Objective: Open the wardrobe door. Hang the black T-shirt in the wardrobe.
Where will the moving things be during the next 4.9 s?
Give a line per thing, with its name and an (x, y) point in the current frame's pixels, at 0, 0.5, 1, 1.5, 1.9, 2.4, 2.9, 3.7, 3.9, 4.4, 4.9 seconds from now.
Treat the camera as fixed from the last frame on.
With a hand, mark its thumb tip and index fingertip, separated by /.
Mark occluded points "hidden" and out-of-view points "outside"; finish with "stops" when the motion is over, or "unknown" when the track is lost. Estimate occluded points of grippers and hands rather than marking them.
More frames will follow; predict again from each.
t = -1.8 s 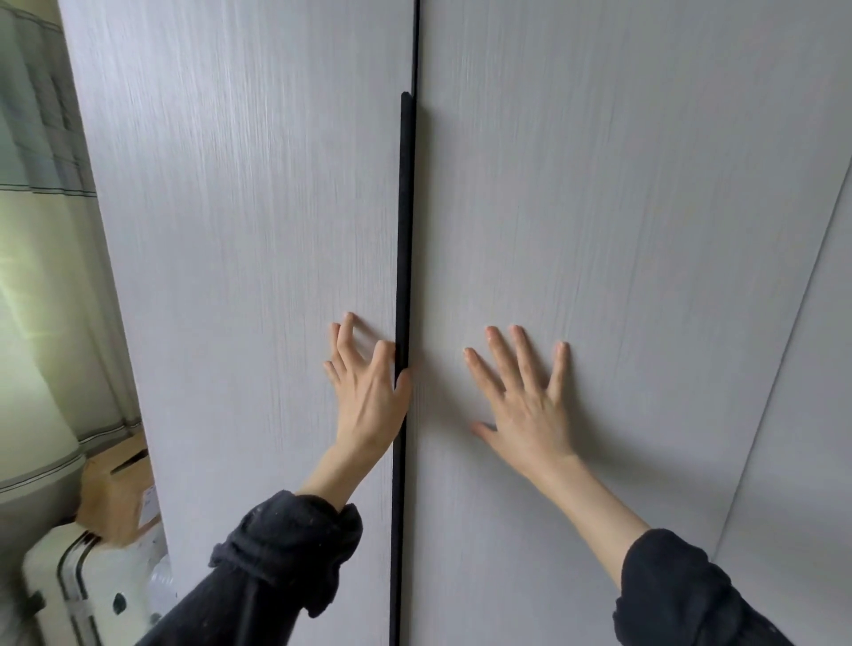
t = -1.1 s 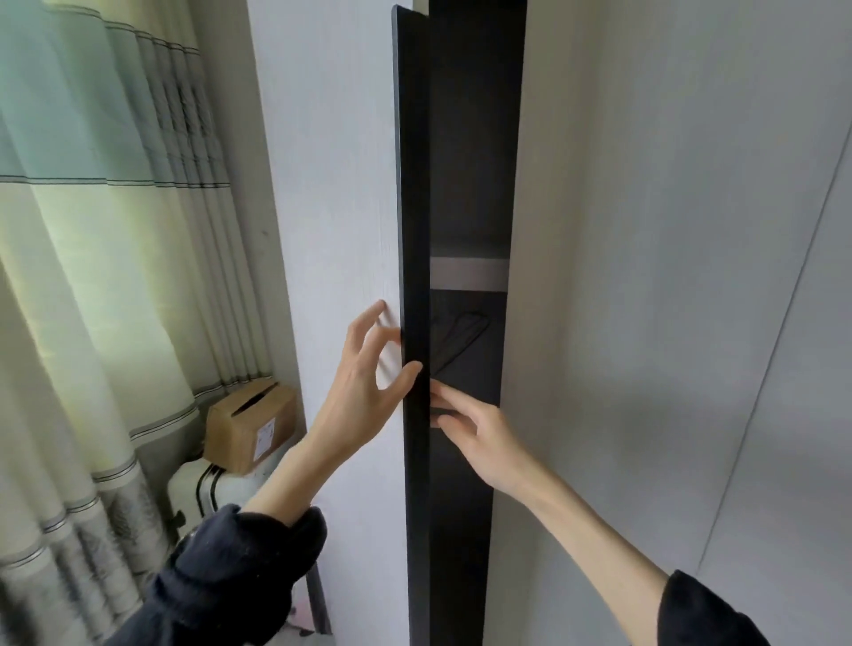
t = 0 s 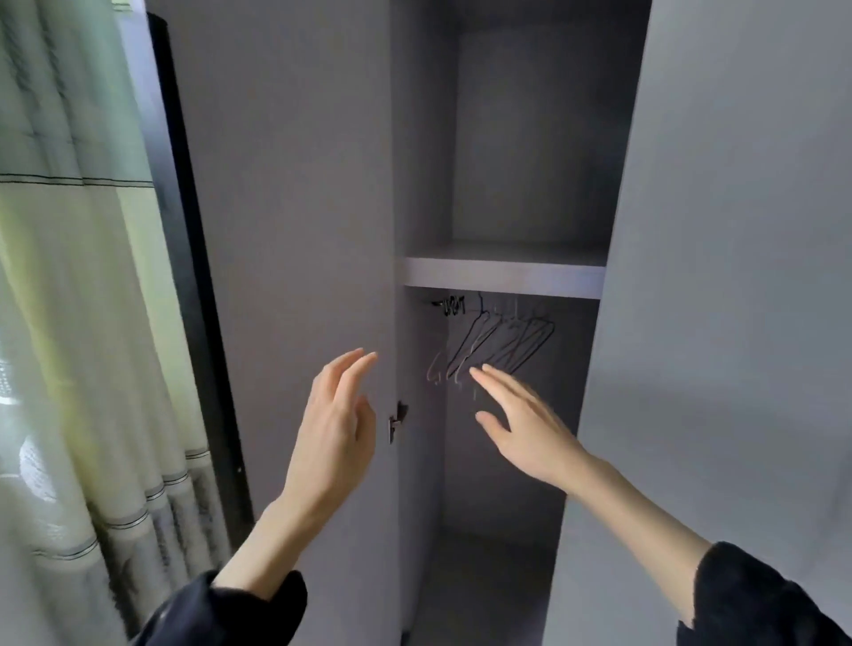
plain grey wardrobe door: (732, 320) (732, 320) (765, 281) (823, 347) outside outside outside stops
left hand: (351, 403)/(368, 356) (596, 311)/(596, 279) (603, 295)/(646, 263) (673, 345)/(750, 299) outside outside outside unknown
right hand: (476, 409)/(467, 361) (670, 323)/(675, 277) (683, 334)/(687, 288) (717, 413)/(755, 359) outside outside outside unknown

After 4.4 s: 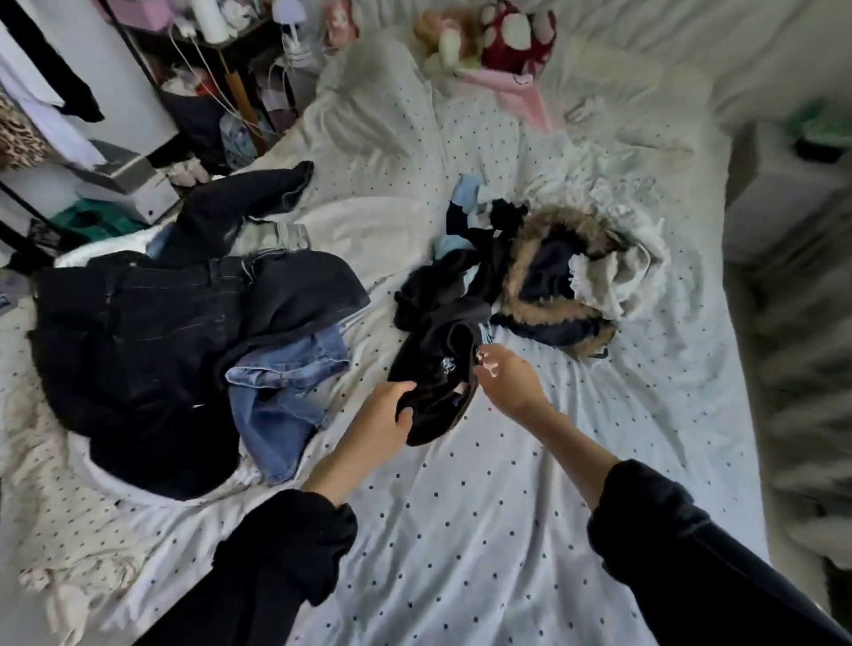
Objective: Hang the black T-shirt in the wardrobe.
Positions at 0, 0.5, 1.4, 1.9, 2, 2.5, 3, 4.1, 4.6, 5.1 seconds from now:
black printed T-shirt: (437, 376) (437, 371) outside hidden hidden hidden hidden hidden hidden hidden
right hand: (476, 366)/(479, 347) (484, 345)/(469, 345) outside unknown

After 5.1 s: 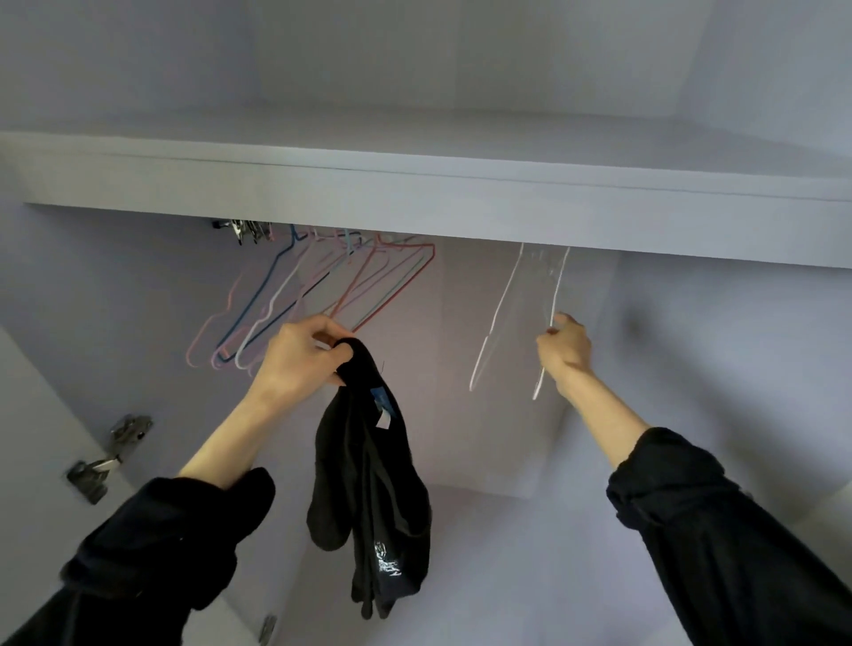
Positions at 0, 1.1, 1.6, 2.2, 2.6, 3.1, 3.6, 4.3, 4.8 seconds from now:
black printed T-shirt: (375, 486) (278, 491) (340, 525) (317, 540) (322, 510) (357, 517) (345, 515) (358, 500) (368, 500)
white wire hanger: (554, 313) (456, 328) (506, 450) (493, 477) (469, 458) (432, 428) (423, 386) (334, 368) (365, 371)
left hand: (345, 348)/(353, 341) (280, 371)/(289, 361) (317, 380)/(328, 375) (316, 412)/(320, 407) (327, 396)/(330, 394) (398, 407)/(408, 390) (378, 364)/(387, 353) (291, 364)/(305, 356) (316, 370)/(331, 358)
right hand: (552, 339)/(545, 323) (448, 317)/(449, 336) (494, 390)/(496, 414) (490, 431)/(484, 458) (459, 417)/(451, 447) (424, 379)/(409, 415) (414, 455)/(419, 457) (505, 438)/(505, 439) (508, 392)/(505, 399)

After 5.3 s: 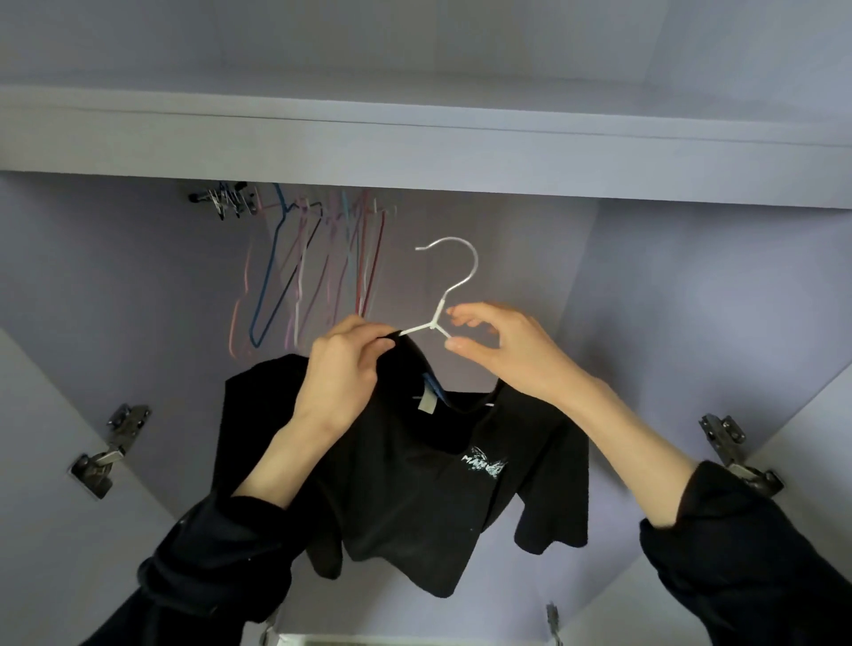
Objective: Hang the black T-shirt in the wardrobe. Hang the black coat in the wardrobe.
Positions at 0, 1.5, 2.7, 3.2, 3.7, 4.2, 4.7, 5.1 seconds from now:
black printed T-shirt: (406, 466) (477, 486) (566, 378) (569, 387) (589, 392) (579, 375) stops
white wire hanger: (434, 340) (524, 363) (650, 238) (647, 239) (678, 236) (698, 243) hidden hidden
left hand: (379, 337)/(390, 327) (420, 355)/(427, 361) (514, 260)/(590, 186) (512, 254)/(585, 183) (523, 272)/(582, 187) (628, 411)/(651, 366) outside unknown
right hand: (445, 342)/(441, 316) (505, 331)/(503, 346) (634, 263)/(633, 243) (638, 265)/(633, 246) (662, 273)/(664, 249) (749, 424)/(743, 391) unknown

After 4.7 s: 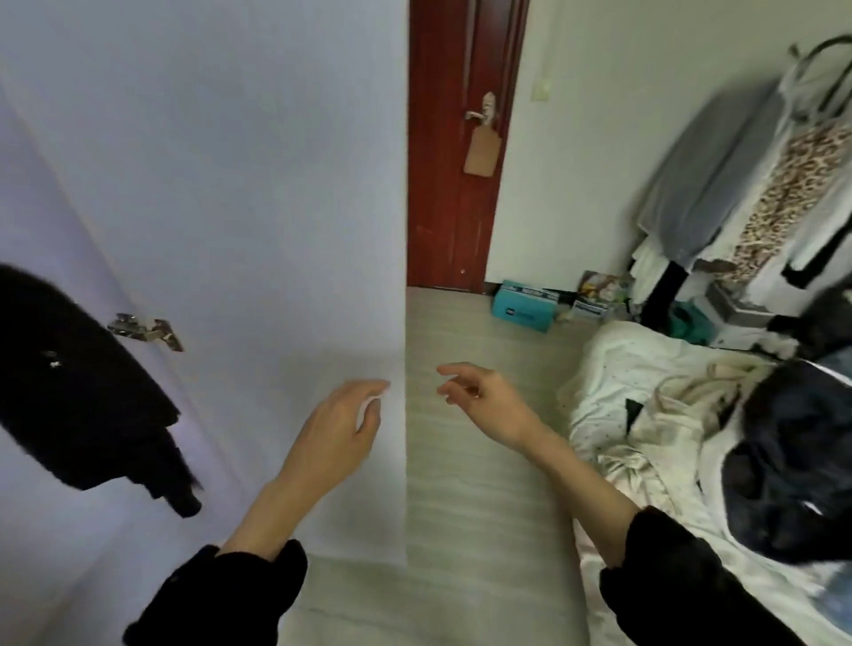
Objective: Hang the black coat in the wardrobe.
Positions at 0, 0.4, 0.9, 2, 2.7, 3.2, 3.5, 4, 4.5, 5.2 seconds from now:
black coat with fur trim: hidden outside outside outside hidden outside outside (665, 516) (375, 464) (82, 618)
left hand: (372, 402)/(386, 384) (773, 492)/(792, 480) outside outside unknown
right hand: (445, 386)/(434, 372) outside outside outside unknown

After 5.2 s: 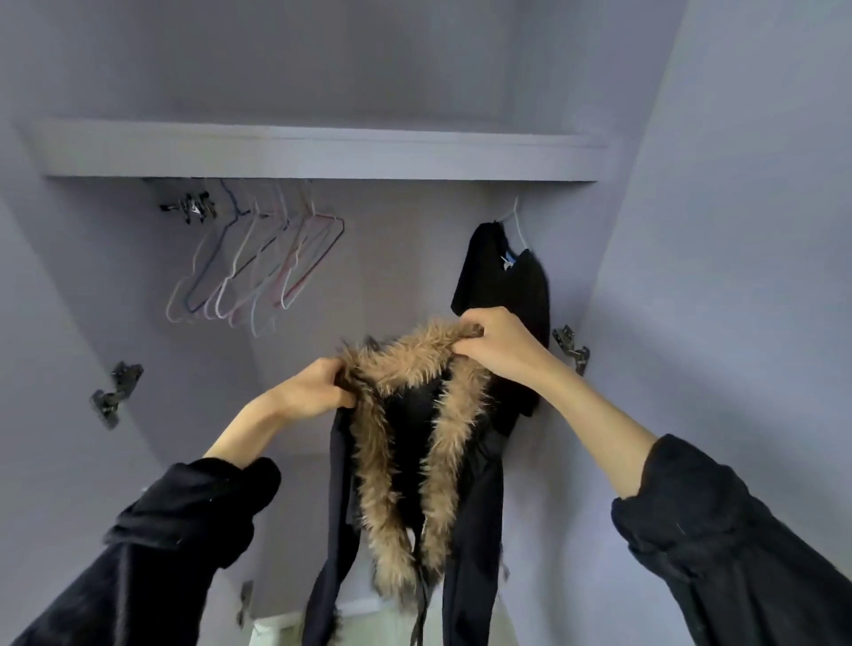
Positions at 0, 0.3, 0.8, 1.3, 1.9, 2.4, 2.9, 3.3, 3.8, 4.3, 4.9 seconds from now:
black coat with fur trim: (415, 459) (369, 416) (325, 358) (234, 374) (260, 374) (288, 361) (296, 389) (313, 390) (297, 392) (293, 404) (311, 403)
white wire hanger: (306, 260) (306, 260) (306, 260) (306, 260) (320, 254) (347, 253) (387, 270) (393, 345) (401, 347) (424, 371) (406, 375)
left hand: (349, 402)/(363, 381) (356, 368)/(355, 351) (262, 308)/(270, 303) (195, 301)/(202, 293) (207, 309)/(218, 297) (231, 303)/(242, 295) (255, 320)/(264, 310) (262, 327)/(270, 321) (259, 330)/(255, 330) (266, 334)/(260, 333) (274, 337)/(267, 333)
right hand: (446, 343)/(444, 337) (379, 314)/(381, 309) (372, 309)/(364, 292) (290, 268)/(292, 273) (313, 259)/(310, 252) (344, 248)/(334, 239) (385, 280)/(393, 301) (393, 315)/(390, 318) (418, 325)/(412, 329) (441, 349)/(432, 347) (409, 350)/(401, 354)

